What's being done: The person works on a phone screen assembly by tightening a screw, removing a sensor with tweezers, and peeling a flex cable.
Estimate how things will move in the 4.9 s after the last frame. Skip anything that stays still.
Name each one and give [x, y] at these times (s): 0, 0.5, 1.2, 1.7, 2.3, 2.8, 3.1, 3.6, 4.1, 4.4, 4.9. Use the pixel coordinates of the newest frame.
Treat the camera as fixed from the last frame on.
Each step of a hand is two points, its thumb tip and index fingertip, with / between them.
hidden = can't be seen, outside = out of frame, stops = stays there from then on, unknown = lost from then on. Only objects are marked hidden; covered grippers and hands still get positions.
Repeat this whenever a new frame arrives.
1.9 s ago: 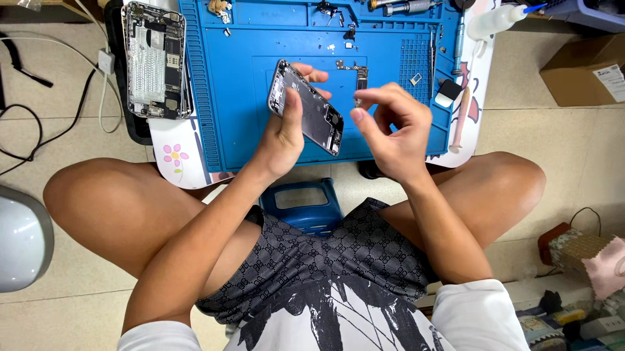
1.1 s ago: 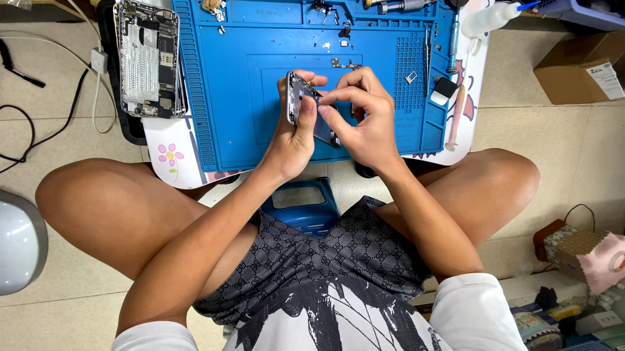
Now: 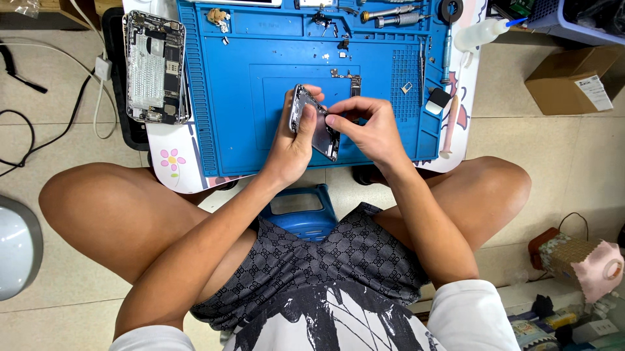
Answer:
left hand: [308, 108]/[316, 92] [305, 110]/[323, 89] [290, 106]/[327, 90] [324, 142]/[328, 136] [320, 125]/[323, 129] [311, 126]/[312, 127] [310, 131]/[317, 123] [310, 136]/[318, 127] [304, 127]/[315, 126] [311, 132]/[319, 131] [311, 133]/[321, 134]
right hand: [326, 117]/[329, 110] [335, 118]/[336, 113] [343, 123]/[342, 119] [334, 142]/[332, 144] [340, 135]/[332, 129] [328, 136]/[322, 109] [338, 123]/[329, 115] [333, 128]/[325, 121] [327, 142]/[322, 123] [344, 133]/[327, 129] [342, 133]/[327, 130]

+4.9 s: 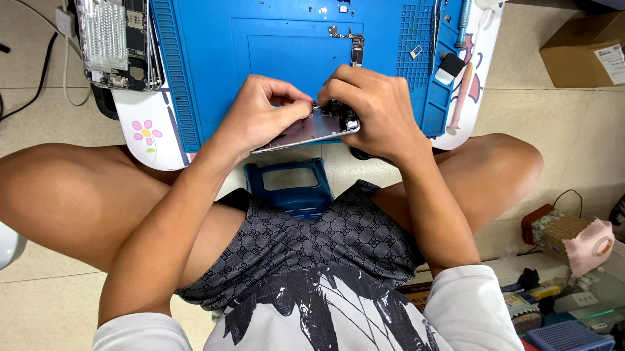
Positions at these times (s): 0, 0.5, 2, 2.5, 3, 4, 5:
left hand: [306, 107]/[317, 108] [310, 110]/[317, 104] [308, 104]/[313, 100] [309, 104]/[314, 101] [307, 103]/[310, 96] [280, 91]/[287, 88] [290, 97]/[284, 55]
right hand: [342, 108]/[324, 105] [330, 108]/[324, 109] [333, 102]/[324, 100] [332, 105]/[326, 103] [359, 99]/[335, 80] [467, 14]/[474, 5] [337, 47]/[328, 37]

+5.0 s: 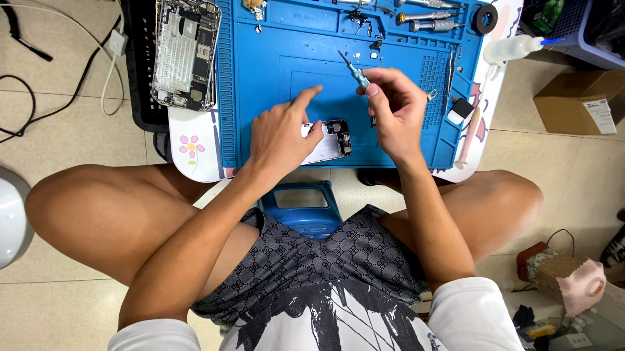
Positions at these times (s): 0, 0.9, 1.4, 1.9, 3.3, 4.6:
left hand: [319, 122]/[318, 86] [318, 126]/[318, 89] [319, 122]/[314, 96] [320, 122]/[317, 96] [320, 127]/[327, 101] [317, 118]/[317, 120]
right hand: [370, 84]/[362, 75] [339, 82]/[337, 71] [316, 47]/[314, 41] [314, 45]/[312, 38] [349, 135]/[337, 124] [371, 117]/[367, 106]

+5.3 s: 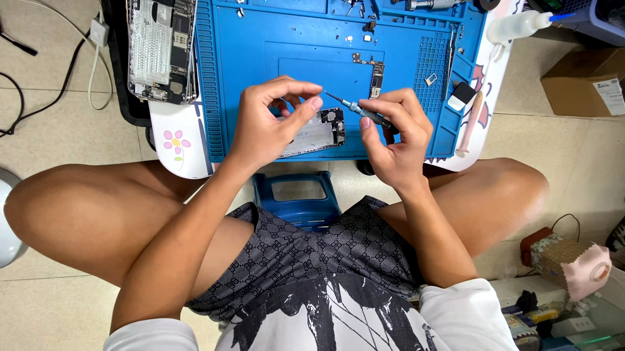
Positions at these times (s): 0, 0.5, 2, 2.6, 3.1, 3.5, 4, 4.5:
left hand: [320, 101]/[322, 89] [320, 100]/[322, 94] [325, 116]/[330, 116] [325, 116]/[330, 117] [320, 115]/[326, 118] [323, 115]/[329, 118] [306, 121]/[310, 110] [308, 116]/[309, 112]
right hand: [363, 113]/[359, 101] [362, 117]/[351, 108] [375, 131]/[366, 125] [377, 131]/[369, 126] [374, 129]/[363, 122] [357, 140]/[369, 114] [375, 127]/[378, 120] [383, 132]/[388, 121]

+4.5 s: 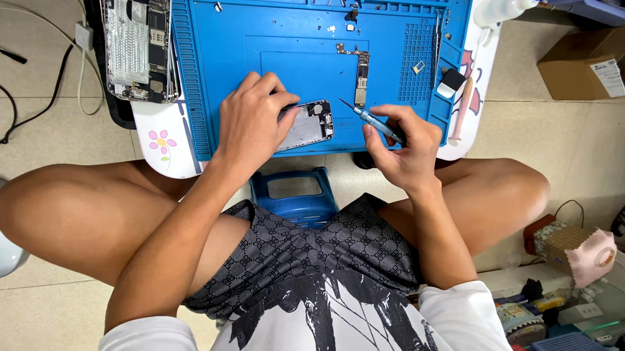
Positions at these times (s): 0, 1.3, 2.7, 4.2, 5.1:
left hand: [295, 109]/[295, 104] [306, 103]/[314, 91] [310, 115]/[319, 102] [310, 113]/[321, 103] [304, 103]/[316, 90]
right hand: [369, 121]/[374, 110] [377, 131]/[381, 123] [351, 139]/[351, 134] [346, 132]/[346, 128] [347, 128]/[345, 120]

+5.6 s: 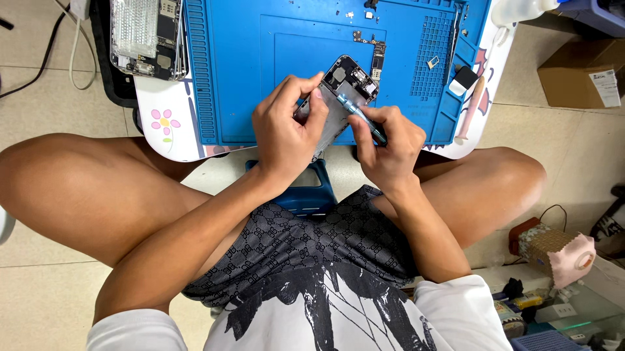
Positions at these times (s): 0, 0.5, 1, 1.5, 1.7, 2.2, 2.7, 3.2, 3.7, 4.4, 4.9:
right hand: [354, 114]/[361, 112] [355, 113]/[363, 113] [355, 115]/[368, 120] [359, 111]/[365, 130] [367, 104]/[361, 133] [376, 105]/[362, 129] [364, 109]/[363, 125] [357, 104]/[358, 133] [353, 113]/[362, 122] [360, 106]/[365, 126] [363, 107]/[360, 132]

